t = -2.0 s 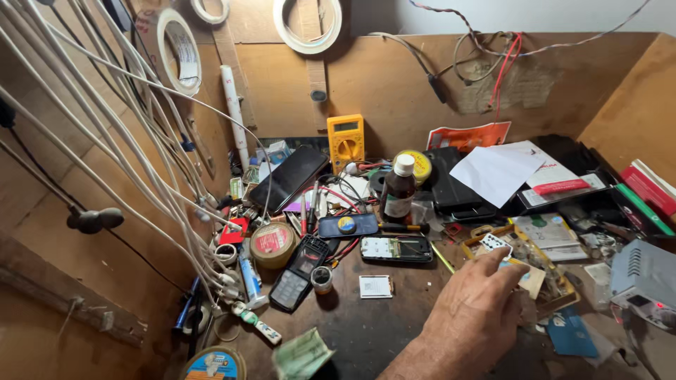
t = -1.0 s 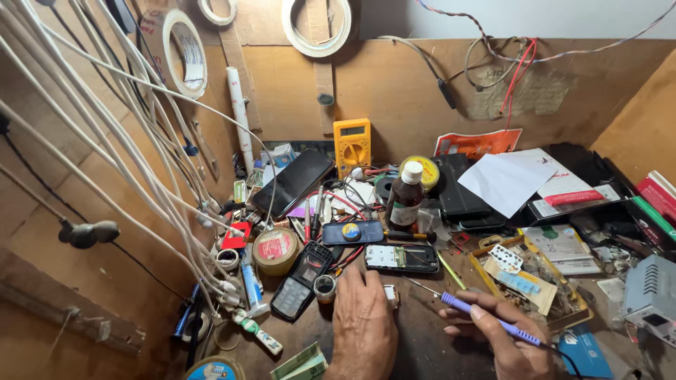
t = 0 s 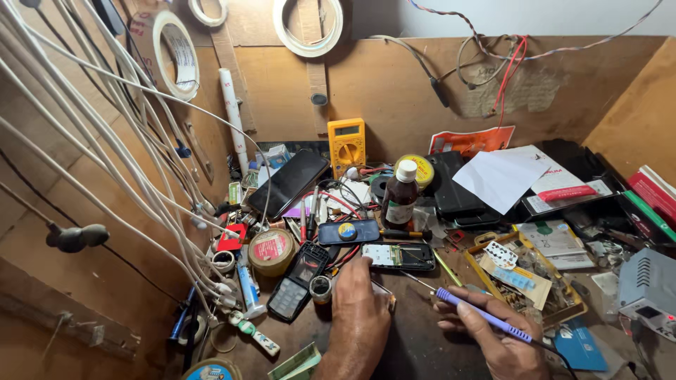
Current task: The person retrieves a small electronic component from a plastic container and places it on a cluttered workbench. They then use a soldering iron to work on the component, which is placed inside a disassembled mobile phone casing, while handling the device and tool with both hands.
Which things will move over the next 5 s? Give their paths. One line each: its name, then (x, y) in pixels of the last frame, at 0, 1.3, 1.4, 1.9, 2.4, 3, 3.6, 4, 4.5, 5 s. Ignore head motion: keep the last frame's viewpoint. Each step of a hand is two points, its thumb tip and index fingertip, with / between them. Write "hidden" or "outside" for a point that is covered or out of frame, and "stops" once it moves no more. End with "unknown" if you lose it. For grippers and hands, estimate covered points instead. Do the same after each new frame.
purple soldering iron: (471, 309) (456, 312) (456, 312) (450, 318) (446, 319) (444, 318) (443, 315) (443, 314) (445, 316) (453, 314)
small silver phone LCD module: (381, 292) (371, 276) stops
right hand: (466, 307)/(452, 292) (432, 309)/(429, 295) (430, 309)/(428, 294) (428, 317)/(424, 297) (423, 318)/(420, 299) (423, 318)/(419, 299) (422, 315)/(419, 296) (420, 315)/(417, 297) (421, 311)/(421, 292) (430, 310)/(429, 297)

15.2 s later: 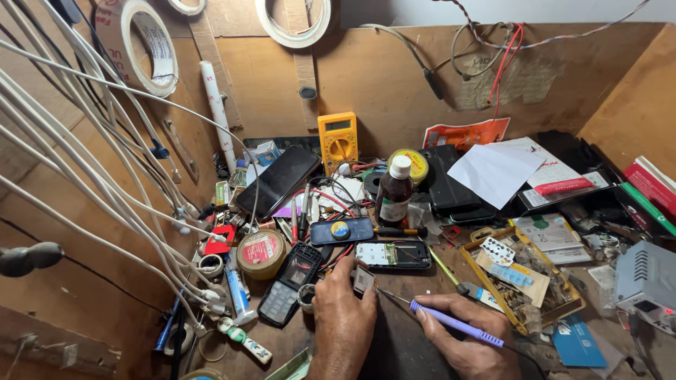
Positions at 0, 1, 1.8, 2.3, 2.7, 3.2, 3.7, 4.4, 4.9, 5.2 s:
purple soldering iron: (445, 319) (446, 318) (446, 319) (456, 315) (472, 302) (442, 262) (441, 254) (467, 272) stops
small silver phone LCD module: (363, 281) (363, 280) (364, 281) (364, 281) (370, 286) (365, 291) (362, 292) (392, 272) stops
disassembled black phone with exposed board: (393, 254) (393, 254) (393, 254) (393, 254) (393, 254) (393, 254) (388, 263) (395, 270) stops
left hand: (370, 291)/(354, 262) (372, 288)/(358, 266) (373, 290)/(359, 263) (372, 288)/(356, 260) (376, 293)/(370, 270) (373, 299)/(359, 269) (371, 298)/(358, 272) (396, 274)/(389, 251) (408, 272)/(400, 260) (404, 271)/(399, 260)
right hand: (420, 316)/(418, 295) (422, 315)/(420, 295) (420, 315)/(421, 295) (430, 309)/(430, 294) (453, 290)/(451, 267) (415, 275)/(425, 244) (414, 284)/(420, 250) (422, 279)/(432, 272) (421, 265)/(431, 261) (421, 264)/(430, 259)

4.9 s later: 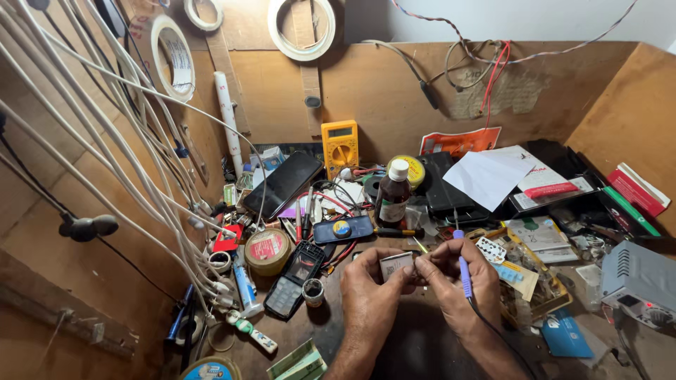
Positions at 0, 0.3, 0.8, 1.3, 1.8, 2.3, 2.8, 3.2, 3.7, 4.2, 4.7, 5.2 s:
purple soldering iron: (464, 266) (462, 265) (462, 262) (439, 255) stops
small silver phone LCD module: (397, 267) (397, 266) (399, 266) (367, 252) (371, 255) (374, 255) stops
left hand: (409, 267)/(403, 256) (406, 266)/(401, 256) (409, 270)/(401, 248) (382, 251)/(365, 241) (373, 264)/(373, 247) (375, 260)/(368, 243) (375, 261)/(364, 240) (378, 260)/(367, 249) (380, 261)/(368, 251) (380, 261)/(370, 250) stops
right hand: (422, 261)/(431, 257) (422, 260)/(430, 255) (423, 258)/(432, 255) (411, 271)/(418, 246) (408, 282)/(423, 251) (404, 285)/(422, 252) (403, 284)/(423, 256) stops

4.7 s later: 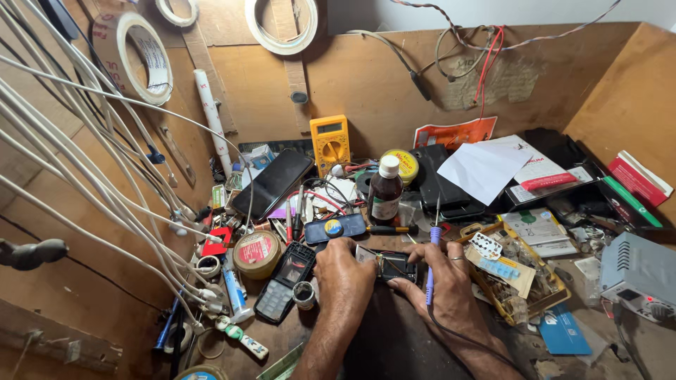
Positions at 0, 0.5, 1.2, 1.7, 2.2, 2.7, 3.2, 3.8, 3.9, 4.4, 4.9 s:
purple soldering iron: (432, 259) (433, 258) (447, 259) (452, 273) (445, 270) (449, 274) (448, 275) (450, 275) (450, 274) (450, 275) (459, 275)
left hand: (368, 260)/(357, 248) (368, 261)/(355, 248) (363, 261)/(354, 248) (364, 263)/(354, 254) stops
right hand: (393, 285)/(415, 259) (392, 285)/(415, 259) (403, 273)/(423, 256) (449, 269)/(427, 282) (429, 265)/(431, 248) (425, 269)/(431, 252) (426, 270)/(430, 254) (425, 271)/(430, 254) (425, 270)/(432, 253) (424, 272)/(430, 252) (432, 268)/(435, 255)

